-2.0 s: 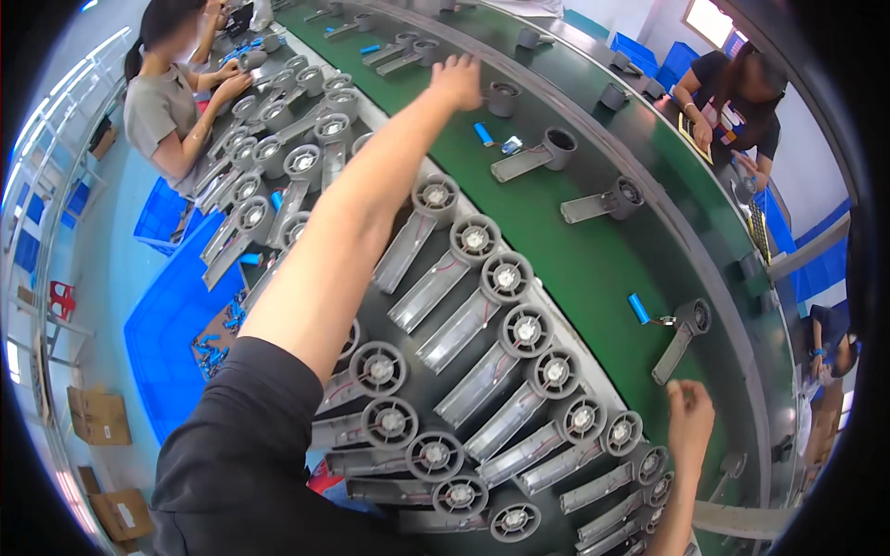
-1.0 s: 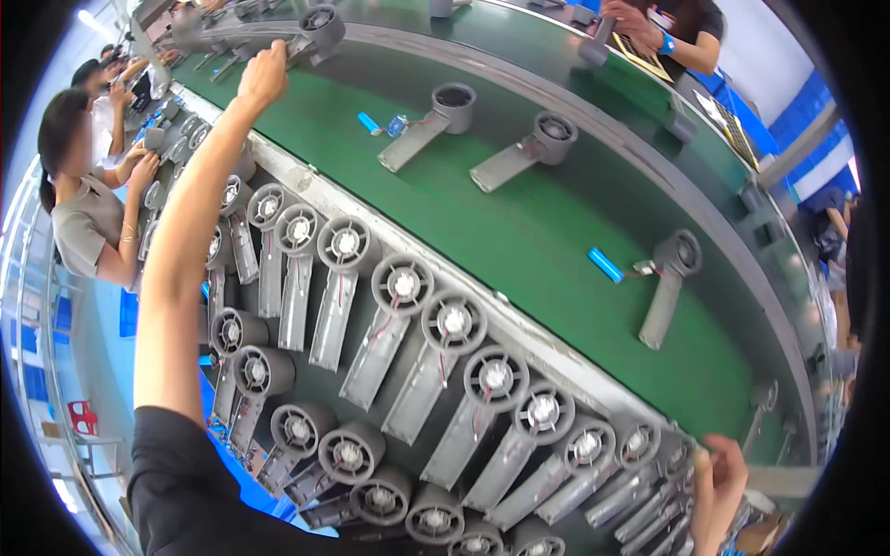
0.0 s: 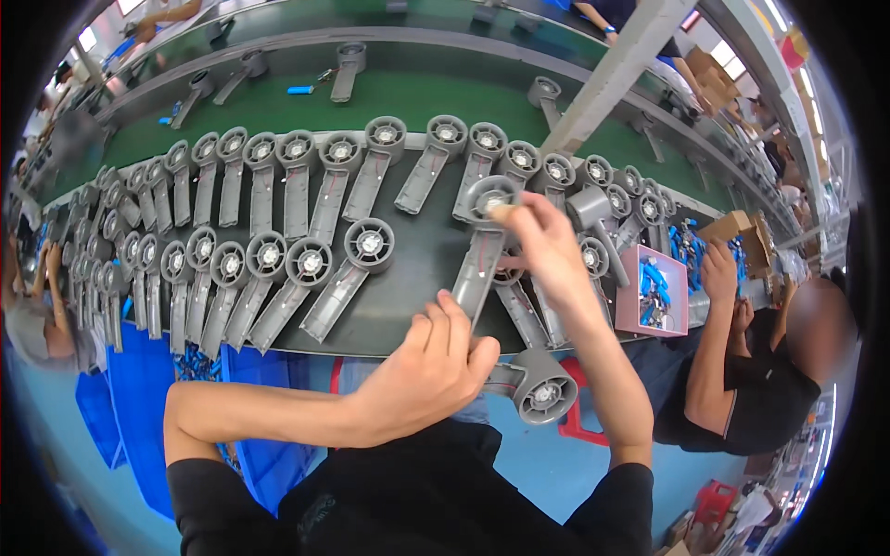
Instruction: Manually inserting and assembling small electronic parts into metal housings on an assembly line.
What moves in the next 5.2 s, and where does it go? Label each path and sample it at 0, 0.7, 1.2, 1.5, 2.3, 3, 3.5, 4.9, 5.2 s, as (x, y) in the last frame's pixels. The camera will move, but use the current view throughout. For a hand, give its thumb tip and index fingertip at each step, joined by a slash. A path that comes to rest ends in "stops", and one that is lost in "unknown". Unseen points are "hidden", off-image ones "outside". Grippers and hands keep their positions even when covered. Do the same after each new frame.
gray fan housing: (526, 382) (384, 307) (392, 296) (397, 293) stops
gray fan housing: (485, 243) (448, 319) (501, 316) (502, 331) stops
blue battery with wired circuit board: hidden hidden hidden hidden (554, 284) (512, 319) (479, 256) (396, 325) (383, 327)
blue battery with wired circuit board: hidden hidden hidden hidden (579, 270) (527, 291) (525, 316) stops
left hand: (454, 343)/(444, 344) (403, 349)/(368, 341) (418, 340)/(378, 304) (417, 339)/(376, 292) (505, 295)/(511, 250) (503, 309)/(521, 303) (464, 266)/(474, 249) (401, 340)/(416, 319) (405, 321)/(411, 309)
right hand: (505, 206)/(505, 194) (447, 316)/(477, 271) (477, 305)/(507, 280) (658, 291)/(667, 290) (607, 264)/(600, 257) (553, 258)/(546, 254) (533, 295)/(534, 273) (439, 337)/(439, 318) (421, 327)/(422, 305)

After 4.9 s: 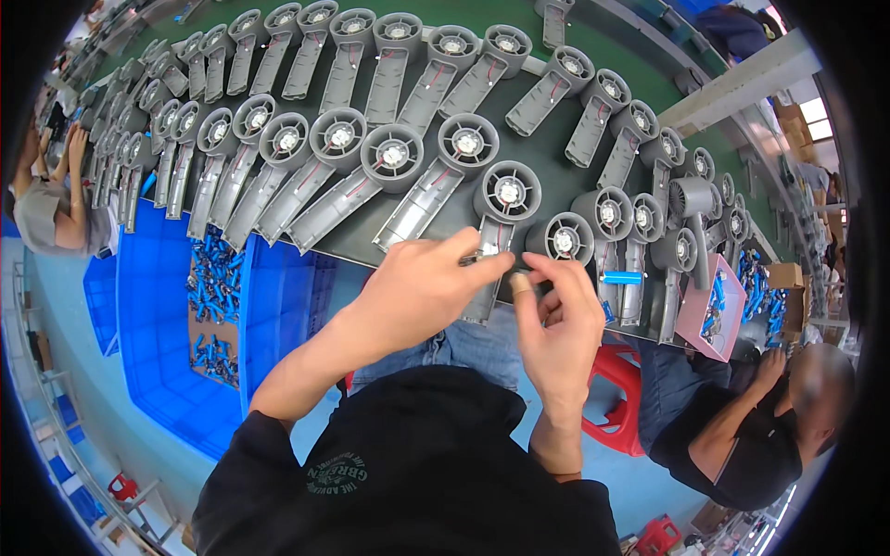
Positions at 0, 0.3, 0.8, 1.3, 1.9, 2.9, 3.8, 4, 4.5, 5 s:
gray fan housing: (499, 222) (499, 222) (499, 222) (499, 222) (499, 222) outside outside stops
gray fan housing: hidden hidden hidden hidden hidden hidden outside outside (251, 22) (493, 206)
blue battery with wired circuit board: (470, 256) (455, 254) (468, 235) (476, 237) (472, 242) outside outside stops
left hand: (475, 275)/(502, 255) (488, 254)/(499, 242) (463, 254)/(471, 217) (460, 250)/(473, 222) (453, 253)/(473, 227) outside (177, 26)/(168, 21) (189, 25)/(180, 25) (139, 1)/outside (437, 310)/(462, 257)
right hand: (518, 283)/(526, 262) (501, 266)/(513, 241) (491, 241)/(499, 224) (485, 243)/(495, 231) (485, 244)/(494, 235) outside/(484, 22) (515, 33)/(523, 35) (555, 51)/(561, 57) (679, 167)/(677, 173) (613, 324)/(622, 308)

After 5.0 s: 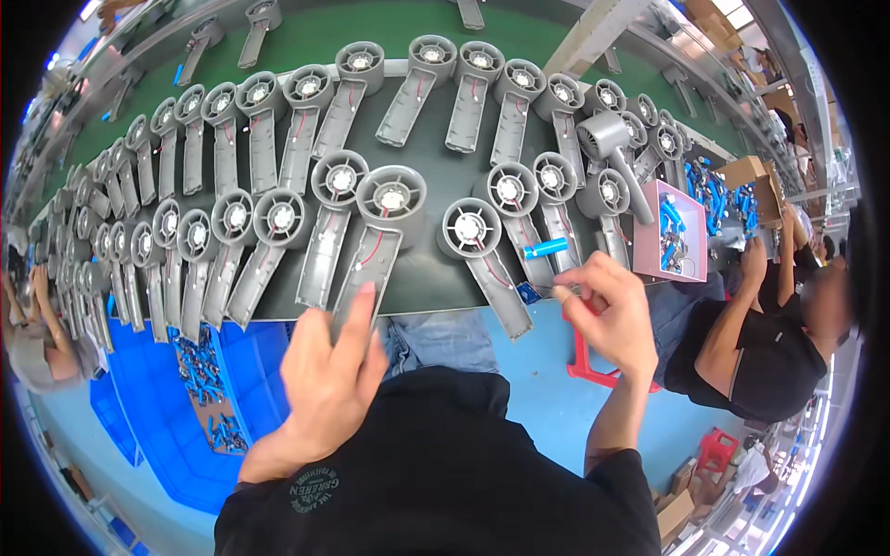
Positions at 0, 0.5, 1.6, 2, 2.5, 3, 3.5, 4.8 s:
gray fan housing: (380, 234) (405, 240) (405, 240) (405, 240) (405, 240) (405, 240) (405, 240) (399, 252)
blue battery with wired circuit board: (544, 256) (580, 266) (404, 256) (390, 244) (385, 267) (391, 264) (387, 269) (372, 299)
left hand: (373, 339)/(372, 287) (395, 311)/(386, 272) (394, 263)/(388, 261) (375, 255)/(383, 248) (381, 279)/(377, 236) (375, 287)/(391, 241) stops
right hand: (559, 294)/(562, 275) (603, 264)/(598, 255) (419, 269)/(416, 251) (402, 252)/(401, 241) (403, 259)/(404, 246) (406, 260)/(405, 249) (403, 261)/(408, 253) (422, 294)/(424, 296)

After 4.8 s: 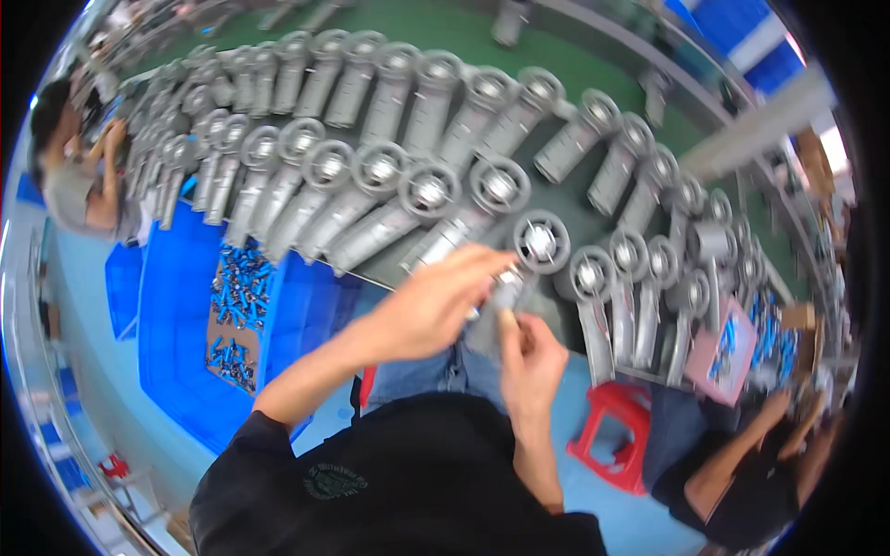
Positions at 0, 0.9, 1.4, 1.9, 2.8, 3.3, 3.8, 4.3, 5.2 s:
gray fan housing: (520, 271) (452, 6) outside outside outside outside outside outside hidden
gray fan housing: hidden (328, 7) outside (516, 234) (535, 257) stops
blue battery with wired circuit board: (481, 302) outside outside outside outside outside outside outside hidden
blue battery with wired circuit board: hidden hidden hidden hidden (752, 347) (760, 345) (772, 348) hidden hidden
blue battery with wired circuit board: hidden hidden hidden hidden hidden hidden hidden (716, 351) (544, 334)
left hand: (482, 287)/(518, 259) outside outside (459, 309)/(489, 229) (513, 320)/(516, 253) (500, 311)/(510, 255) (503, 314)/(506, 269) (500, 316)/(506, 272) (534, 353)/(558, 318)
right hand: (511, 317)/(511, 320) (458, 23)/(473, 42) (546, 48)/(555, 48) (743, 342)/(740, 348) (749, 350)/(756, 355) (760, 345)/(762, 349) (761, 347)/(764, 348) (712, 355)/(719, 348) (574, 289)/(535, 282)

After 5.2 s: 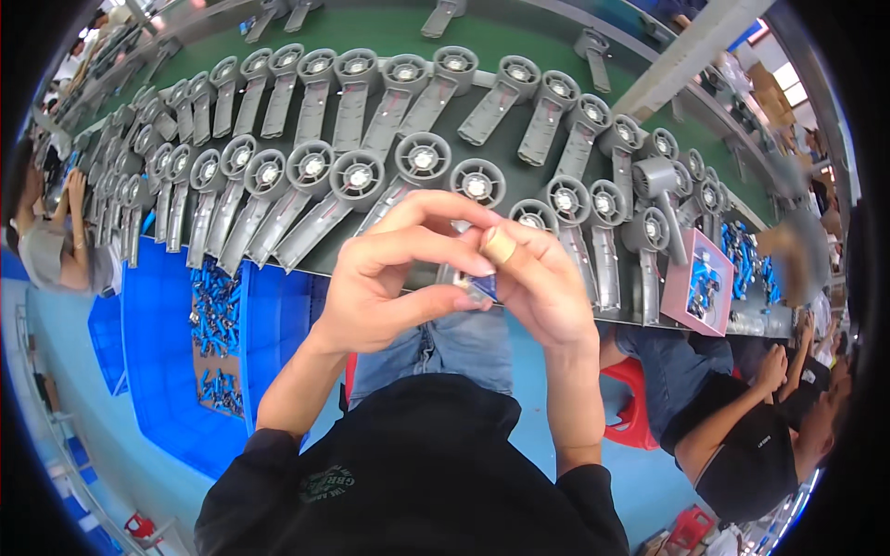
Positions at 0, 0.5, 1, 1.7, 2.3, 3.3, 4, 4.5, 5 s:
gray fan housing: (474, 197) (474, 197) (474, 197) (474, 197) (474, 197) (476, 203) (446, 10) outside outside
gray fan housing with black hub: hidden hidden hidden hidden hidden hidden (235, 21) (235, 22) (323, 83)
blue battery with wired circuit board: (476, 284) (377, 262) (429, 239) (442, 240) (444, 242) (453, 180) (372, 9) stops
left hand: (465, 302)/(481, 261) (470, 259)/(469, 244) (444, 236)/(445, 222) (425, 253)/(445, 216) (420, 255)/(444, 226) (448, 184)/(465, 165) outside (246, 35)/(238, 36) (235, 168)/(277, 109)
right hand: (498, 233)/(459, 236) (513, 275)/(514, 264) (459, 237)/(460, 222) (454, 240)/(458, 229) (452, 243)/(460, 233) (494, 254)/(488, 273) (450, 26)/(468, 47) (521, 46)/(530, 52) (731, 271)/(728, 279)

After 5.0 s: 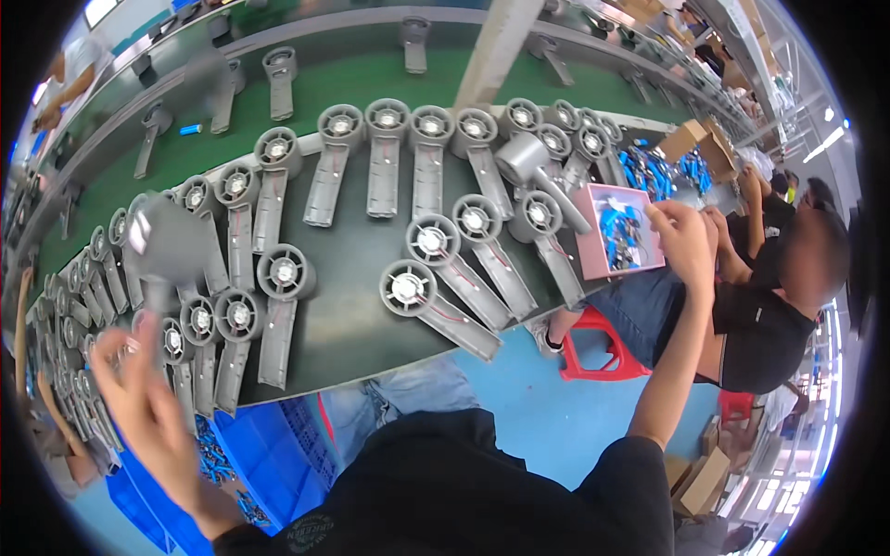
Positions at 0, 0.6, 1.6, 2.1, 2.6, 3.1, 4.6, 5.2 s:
gray fan housing with black hub: (164, 264) (341, 313) (332, 335) stops
blue battery with wired circuit board: hidden (644, 198) (516, 295) (404, 333) (328, 354) (320, 345) (336, 346) (337, 356)
left hand: (147, 376)/(144, 314) (363, 376)/(353, 339) (378, 373)/(412, 347) (318, 366)/(312, 338) (342, 351)/(340, 335) (322, 360)/(313, 330) (323, 364)/(326, 333) (327, 360)/(326, 329)
right hand: (645, 206)/(645, 212) (639, 193)/(649, 186) (478, 286)/(492, 266) (407, 343)/(400, 328) (356, 340)/(350, 321) (345, 341)/(343, 331) (345, 340)/(346, 333) (375, 367)/(378, 368)

